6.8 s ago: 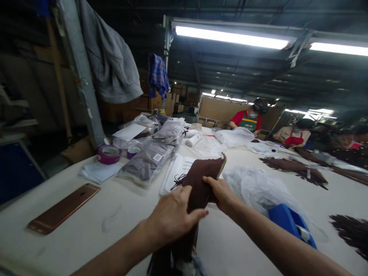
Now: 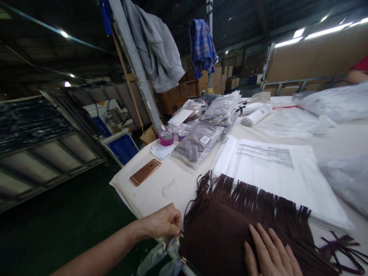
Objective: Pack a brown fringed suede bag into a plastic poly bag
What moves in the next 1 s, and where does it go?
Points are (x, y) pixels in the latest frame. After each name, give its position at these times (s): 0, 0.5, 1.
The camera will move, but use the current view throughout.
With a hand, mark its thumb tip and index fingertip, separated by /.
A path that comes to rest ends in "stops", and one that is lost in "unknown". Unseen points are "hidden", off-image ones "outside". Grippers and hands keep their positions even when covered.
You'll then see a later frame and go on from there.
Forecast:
left hand: (177, 235)/(178, 232) (206, 242)/(212, 230) (194, 210)/(193, 218)

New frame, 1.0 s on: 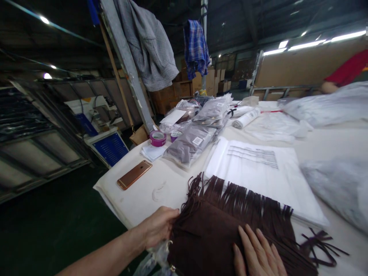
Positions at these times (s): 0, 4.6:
brown fringed suede bag: (221, 238) (229, 235)
left hand: (183, 213)/(182, 222) (199, 271)/(197, 256)

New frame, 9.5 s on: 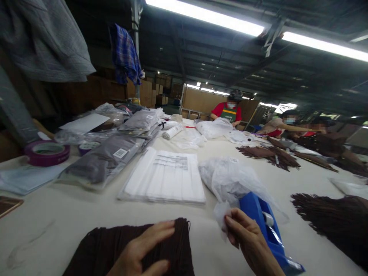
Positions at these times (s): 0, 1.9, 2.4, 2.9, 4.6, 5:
brown fringed suede bag: hidden hidden (137, 272) outside (141, 272) (143, 275)
small translucent plastic sheet: (222, 215) hidden (152, 260) (132, 274) outside (142, 262)
right hand: (226, 217)/(225, 223) (239, 203)/(240, 205) unknown

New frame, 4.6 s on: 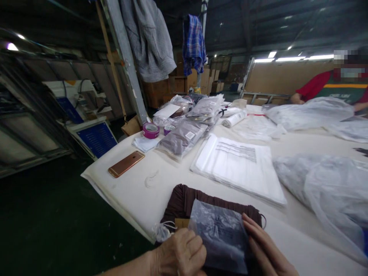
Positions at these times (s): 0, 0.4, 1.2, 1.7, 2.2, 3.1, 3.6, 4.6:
brown fringed suede bag: (210, 230) (211, 231) (206, 188) stops
small translucent plastic sheet: (220, 234) (214, 220) (230, 184) (237, 165) stops
left hand: outside/(202, 260) (175, 265)/(185, 238) unknown
right hand: (250, 243)/(240, 221) (215, 267)/(212, 232) unknown

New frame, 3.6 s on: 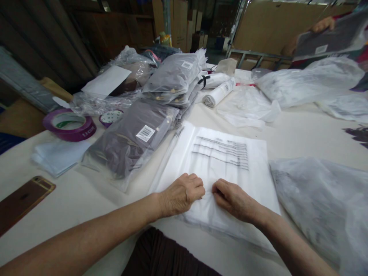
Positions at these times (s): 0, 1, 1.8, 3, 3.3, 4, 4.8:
small translucent plastic sheet: (227, 263) (227, 263) (227, 263) outside outside outside outside
left hand: (200, 197)/(198, 198) (206, 204)/(203, 201) (206, 204)/(201, 204) outside outside (202, 198)/(205, 204) (181, 199)/(186, 201)
right hand: (217, 194)/(215, 198) (220, 204)/(228, 214) (216, 208)/(216, 207) (216, 205)/(214, 210) (217, 206)/(214, 210) (221, 211)/(216, 213) (220, 231)/(218, 215)

